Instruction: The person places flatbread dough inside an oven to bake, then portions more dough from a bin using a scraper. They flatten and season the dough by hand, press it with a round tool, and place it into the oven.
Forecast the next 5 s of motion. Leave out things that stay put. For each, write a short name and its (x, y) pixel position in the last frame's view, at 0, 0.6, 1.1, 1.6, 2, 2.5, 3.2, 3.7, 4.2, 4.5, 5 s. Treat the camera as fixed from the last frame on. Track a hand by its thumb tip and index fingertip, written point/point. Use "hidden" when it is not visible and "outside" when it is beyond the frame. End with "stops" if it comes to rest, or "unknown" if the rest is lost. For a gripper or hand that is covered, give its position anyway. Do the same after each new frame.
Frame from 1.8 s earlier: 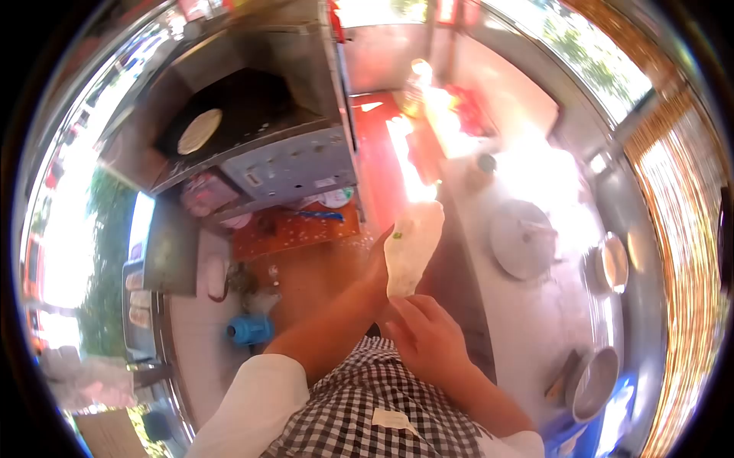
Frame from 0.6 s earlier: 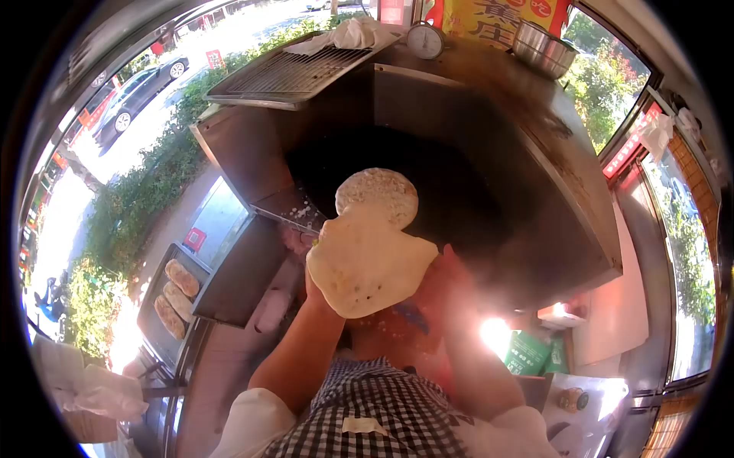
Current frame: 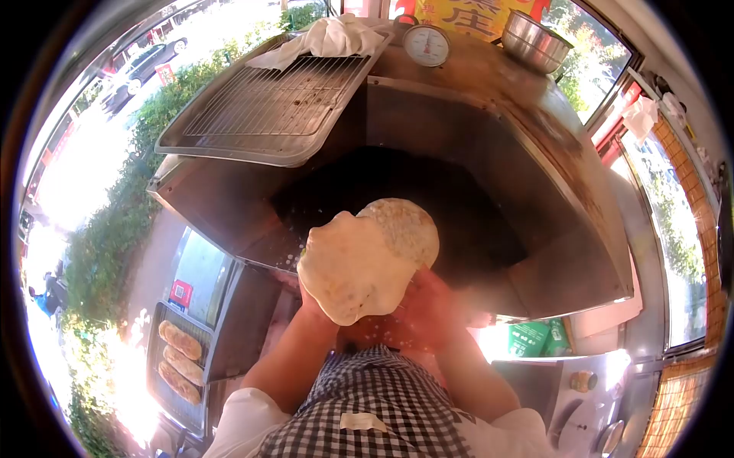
round flatbread dough: (353, 268) (345, 237) (324, 226) (342, 214) (357, 208) (342, 180) (352, 217) (356, 220) (360, 219) (364, 218) (371, 229)
left hand: (376, 261)/(369, 239) (375, 227)/(370, 209) (342, 215)/(345, 213) (352, 209)/(355, 204) (373, 201)/(372, 197) (355, 179)/(350, 168) (357, 214)/(341, 191) (368, 206)/(347, 179) (395, 219)/(386, 186) (406, 243)/(401, 210) (403, 223)/(398, 192)
right hand: (424, 265)/(394, 262) (430, 251)/(406, 256) (447, 247)/(422, 253) (446, 251)/(424, 251) (454, 253)/(432, 250) (465, 261)/(444, 257) (473, 266)/(452, 261) (458, 260)/(438, 257) (458, 262)/(437, 258) (454, 262)/(434, 259) (447, 266)/(426, 265)

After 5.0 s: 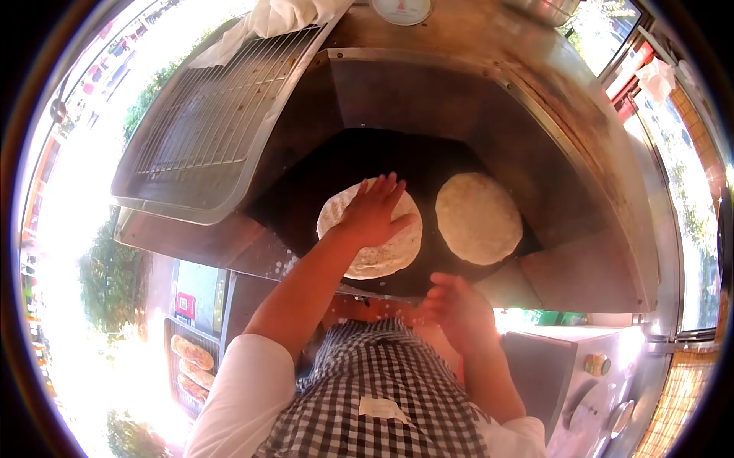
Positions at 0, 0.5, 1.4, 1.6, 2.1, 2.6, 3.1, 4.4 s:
round flatbread dough: (369, 229) (382, 233) (396, 233) (402, 231) (425, 236) (424, 235) (438, 236) (463, 226)
left hand: (407, 219)/(397, 180) (379, 220)/(363, 179) (431, 292)/(446, 248) (444, 276)/(454, 233) (400, 286)/(406, 243) (412, 318)/(422, 273) (410, 259)/(403, 211) (421, 276)/(432, 227)
right hand: (461, 280)/(436, 278) (455, 283)/(430, 281) (476, 281)/(452, 276) (479, 284)/(456, 279) (440, 292)/(454, 264) (426, 306)/(440, 273) (427, 303)/(446, 269) (451, 294)/(470, 265)

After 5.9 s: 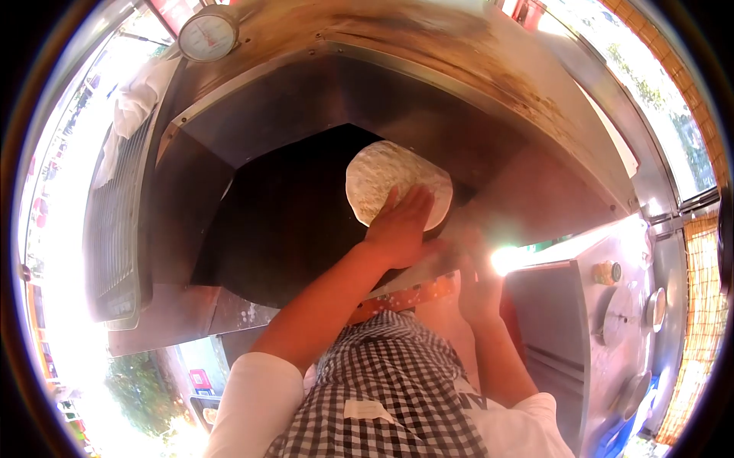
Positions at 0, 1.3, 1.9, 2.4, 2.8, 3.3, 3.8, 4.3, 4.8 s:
round flatbread dough: (398, 184) (407, 166) (407, 166) (407, 166) (407, 166) (407, 166) hidden hidden hidden
left hand: (442, 243)/(432, 189) (395, 221)/(374, 176) (341, 279)/(317, 247) (344, 344)/(323, 315) (380, 370)/(365, 341) (532, 388)/(541, 365) (571, 389)/(586, 372) (581, 395)/(595, 383) (594, 426)/(606, 418)
right hand: (465, 258)/(466, 237) (464, 258)/(462, 242) (467, 251)/(459, 233) (474, 312)/(470, 293) (508, 344)/(505, 330) (588, 390)/(593, 380) (597, 415)/(601, 408) (582, 445)/(584, 440) outside

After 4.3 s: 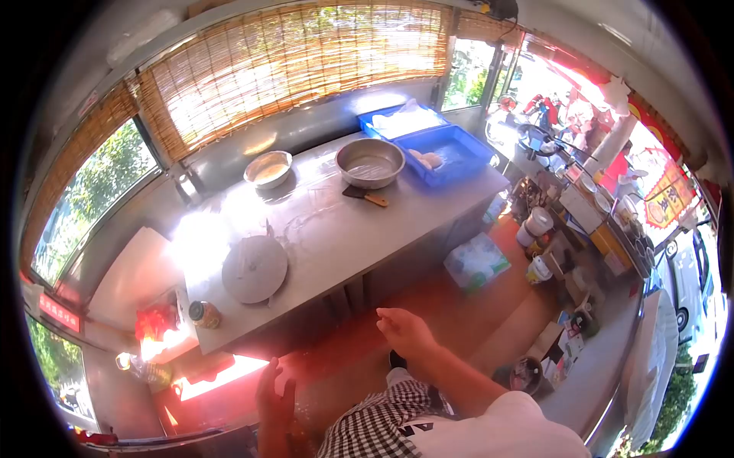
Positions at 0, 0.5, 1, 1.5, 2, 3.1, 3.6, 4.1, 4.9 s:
metal scraper with wooden handle: (364, 196) (364, 196) (364, 196) (364, 196) (365, 197) (365, 175) (374, 168) (397, 145) (462, 142)
left hand: (291, 381)/(275, 360) (359, 298)/(348, 275) (390, 249)/(385, 235) (370, 211)/(357, 201) (375, 197)/(365, 188) (379, 176)/(369, 174) (378, 167)/(373, 168) (412, 144)/(405, 143) (432, 163)/(430, 155)
right hand: (380, 323)/(380, 311) (454, 253)/(451, 245) (487, 240)/(484, 237) (483, 204)/(483, 204) (434, 171)/(435, 172) (426, 160)/(423, 161) (421, 154)/(418, 155) (426, 145)/(421, 145) (465, 135)/(464, 134)

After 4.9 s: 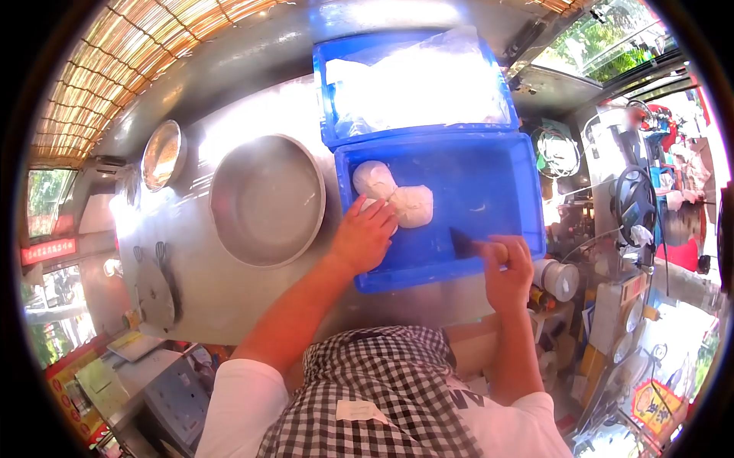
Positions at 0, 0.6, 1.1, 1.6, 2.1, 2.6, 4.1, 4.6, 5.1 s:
metal scraper with wooden handle: (475, 246) (427, 217) (404, 208) (398, 208) (397, 209) (423, 181) (425, 178) (462, 198) (440, 202)
left hand: (387, 241)/(396, 218) (388, 235)/(388, 222) (387, 231)/(386, 221) (386, 230)/(385, 221) (384, 231)/(383, 223) (385, 231)/(383, 224) (384, 231)/(385, 221) (389, 228)/(395, 204) (390, 230)/(394, 196)
right hand: (488, 247)/(490, 239) (437, 222)/(441, 213) (412, 209)/(415, 199) (400, 206)/(404, 200) (401, 208)/(406, 203) (430, 179)/(443, 181) (433, 177)/(443, 173) (482, 188)/(482, 187) (454, 193)/(452, 192)

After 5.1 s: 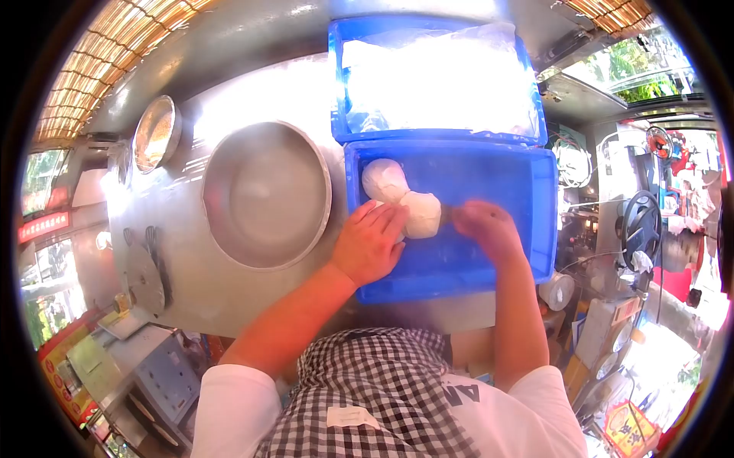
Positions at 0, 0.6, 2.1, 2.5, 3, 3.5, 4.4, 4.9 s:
metal scraper with wooden handle: (454, 214) (338, 249) (291, 193) (308, 187) (212, 234) (194, 258) (193, 248) (188, 251)
white dough ball: (420, 214) (309, 214) (280, 223) (270, 236) (189, 270) (182, 276) stops
left hand: (399, 243)/(408, 208) (327, 212)/(315, 187) (289, 238)/(277, 213) (277, 237)/(272, 210) (195, 266)/(184, 247) (189, 260)/(172, 247) (191, 280)/(175, 260) (167, 288)/(159, 274)
right hand: (471, 208)/(468, 204) (344, 263)/(344, 245) (302, 182)/(309, 180) (327, 182)/(337, 174) (210, 243)/(223, 231) (190, 260)/(203, 250) (209, 279)/(195, 262) (178, 282)/(171, 257)

